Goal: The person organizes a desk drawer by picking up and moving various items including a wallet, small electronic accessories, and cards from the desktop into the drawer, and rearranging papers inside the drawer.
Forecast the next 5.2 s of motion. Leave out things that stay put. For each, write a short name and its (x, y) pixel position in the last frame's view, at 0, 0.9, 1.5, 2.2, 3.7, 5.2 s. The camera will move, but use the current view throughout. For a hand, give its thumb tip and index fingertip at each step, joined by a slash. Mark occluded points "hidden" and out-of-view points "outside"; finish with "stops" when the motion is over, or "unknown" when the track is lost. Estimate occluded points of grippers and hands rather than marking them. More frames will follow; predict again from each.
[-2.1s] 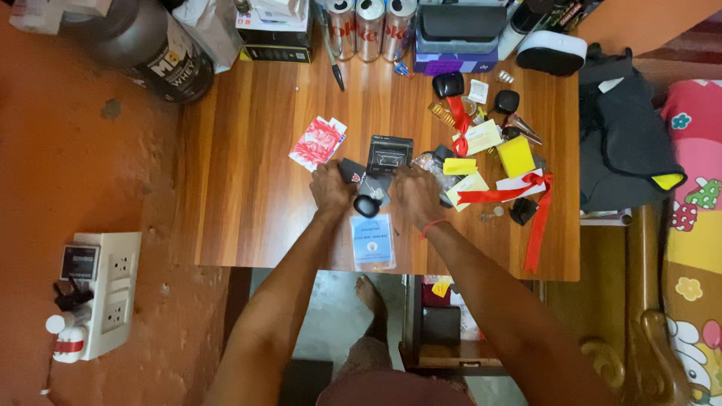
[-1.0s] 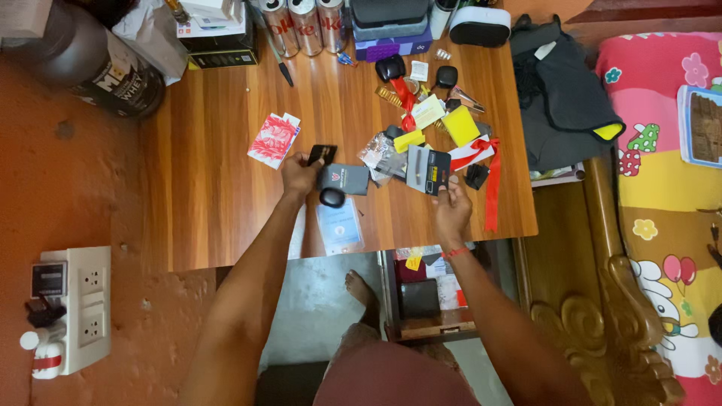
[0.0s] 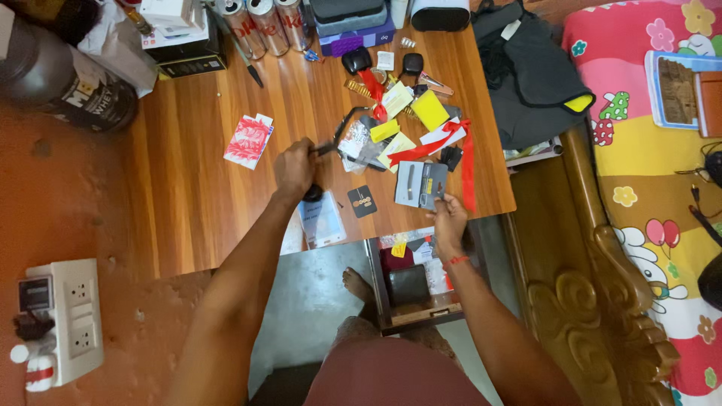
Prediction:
black and grey packaging card: (421, 185) (435, 286) (456, 294) (450, 274) hidden (446, 279)
grey booklet with red logo: (323, 149) (414, 245) (410, 263) (391, 277) (403, 262) (398, 235)
left hand: (316, 152)/(311, 147) (412, 261)/(414, 259) (418, 280)/(417, 279) (383, 279)/(385, 276) (396, 268)/(396, 267) (404, 262)/(396, 243)
right hand: (438, 199)/(435, 194) (436, 257)/(438, 255) (452, 280)/(450, 277) (450, 261)/(455, 251) (426, 271)/(424, 272) (419, 236)/(417, 232)

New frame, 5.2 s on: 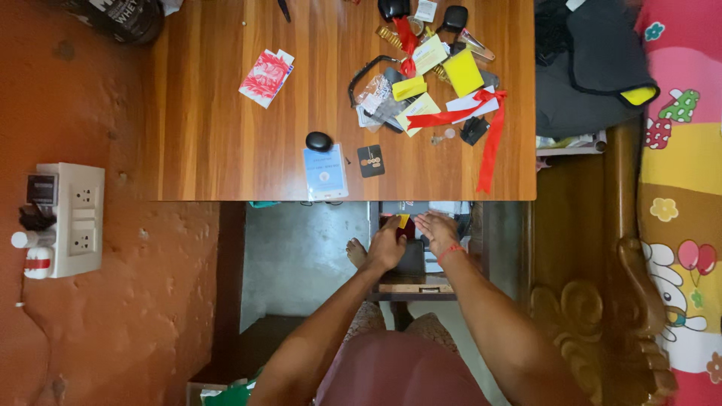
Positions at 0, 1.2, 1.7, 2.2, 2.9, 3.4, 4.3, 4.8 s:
blue ID card in clear sleeve: (325, 173) (339, 181) (405, 199) (425, 234) (414, 211) (404, 205) (403, 209) (410, 205)
left hand: (402, 235)/(398, 214) (341, 213)/(351, 202) (370, 208)/(371, 199) (397, 240)/(400, 237) (399, 235)/(391, 227) (394, 228)/(387, 218) (406, 231)/(400, 204) (396, 227)/(392, 215)
right hand: (426, 214)/(425, 211) (413, 222)/(409, 224) (421, 210)/(425, 214) (437, 251)/(432, 249) (423, 218)/(421, 219) (423, 213)/(429, 197) (414, 229)/(417, 209) (411, 228)/(412, 211)

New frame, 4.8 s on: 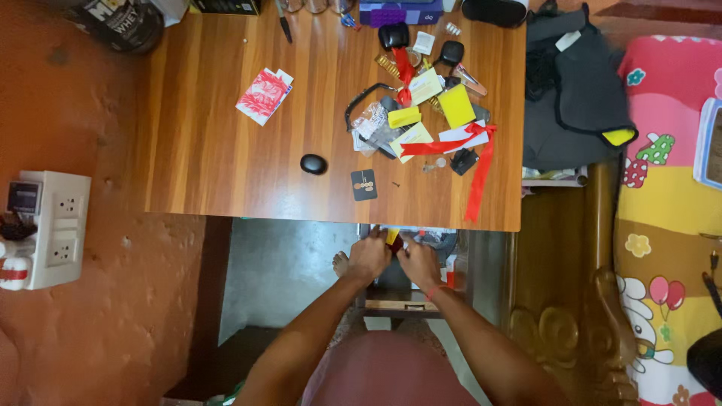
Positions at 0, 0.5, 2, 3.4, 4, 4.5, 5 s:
small black square tag card: (363, 185) (383, 204) hidden hidden hidden hidden hidden
small silver key: (429, 168) (429, 168) (429, 168) (429, 168) (429, 168) (425, 168) (395, 174)
left hand: (387, 251)/(383, 237) (373, 227)/(383, 209) (376, 284)/(375, 283) (423, 261)/(425, 248) (421, 217)/(419, 216) (422, 168)/(420, 168) (387, 165)/(393, 165)
right hand: (401, 252)/(403, 234) (391, 221)/(393, 215) (391, 257)/(393, 260) (436, 249)/(433, 246) (463, 229)/(458, 226) (458, 214)/(453, 211) (404, 195)/(400, 195)

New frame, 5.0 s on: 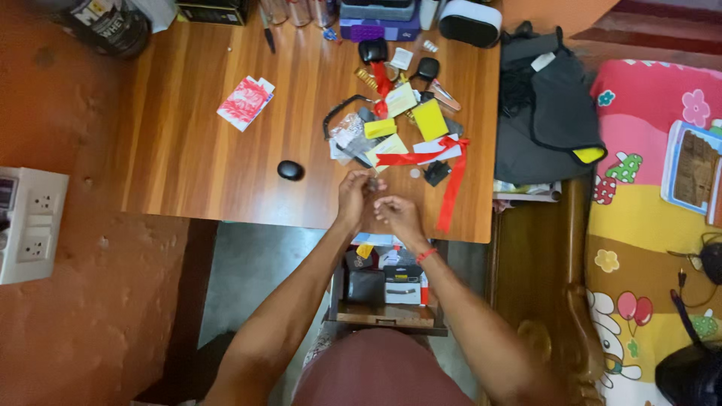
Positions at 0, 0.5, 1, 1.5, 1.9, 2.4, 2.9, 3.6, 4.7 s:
small silver key: (371, 184) (318, 173) stops
clear plastic strip: hidden (360, 147) (340, 163) (340, 189) (382, 236) (399, 260) hidden hidden hidden
long red ribbon bow: (450, 149) (450, 149) (450, 149) (450, 149) (450, 149) (450, 149) (450, 149) (450, 149) (358, 197)
left hand: (364, 175)/(369, 175) (314, 178)/(319, 162) (317, 161)/(321, 163) (317, 175)/(320, 168) (351, 231)/(355, 231) (383, 278)/(383, 276) (416, 271)/(423, 273) (405, 234)/(409, 231) (373, 190)/(381, 186)
right hand: (380, 205)/(376, 204) (358, 170)/(356, 167) (340, 186)/(338, 183) (373, 216)/(370, 214) (423, 240)/(423, 236) (412, 270)/(412, 264) (423, 274)/(431, 262) (430, 222)/(426, 221) (351, 261)/(352, 255)

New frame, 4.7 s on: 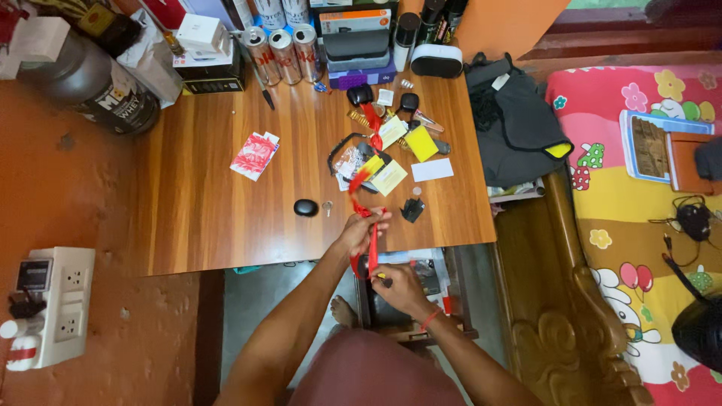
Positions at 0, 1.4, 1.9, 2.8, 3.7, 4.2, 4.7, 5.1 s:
long red ribbon bow: (367, 220) (405, 200) (402, 195) (398, 227) (435, 273) (425, 278) (399, 273) (406, 271)
short red ribbon bow: (372, 122) (371, 118) (376, 140) (388, 235) (425, 278) (421, 283) (398, 273) (396, 264)
left hand: (379, 212)/(384, 208) (376, 139)/(370, 136) (369, 155)/(373, 154) (396, 237)/(393, 230) (433, 276)/(432, 256) (427, 281)/(427, 289) (389, 257)/(399, 263) (378, 250)/(387, 261)
right hand: (373, 280)/(372, 274) (421, 203)/(420, 203) (416, 195)/(417, 193) (403, 228)/(403, 220) (442, 272)/(441, 271) (447, 274)/(447, 271) (419, 299)/(418, 294) (411, 296)/(408, 282)

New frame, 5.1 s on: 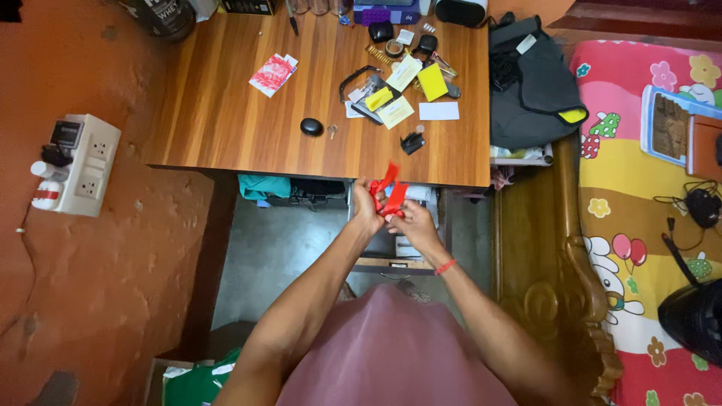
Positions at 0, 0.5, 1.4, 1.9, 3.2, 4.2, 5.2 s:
long red ribbon bow: (390, 201) (392, 193) (386, 204) (389, 199) (392, 216) (401, 205) (391, 236)
short red ribbon bow: (381, 189) (389, 194) (385, 205) (388, 199) hidden (400, 206) (391, 237)
left hand: (367, 178)/(374, 188) (385, 182)/(392, 186) (386, 185)/(395, 193) (387, 187)/(411, 188) (391, 200)/(405, 210) (390, 207)/(400, 202) (386, 238)/(391, 232)
right hand: (390, 219)/(389, 207) (380, 210)/(381, 206) (385, 204)/(389, 198) (386, 205)/(387, 184) (394, 225)/(388, 214) (409, 206)/(409, 201) (394, 235)/(394, 228)

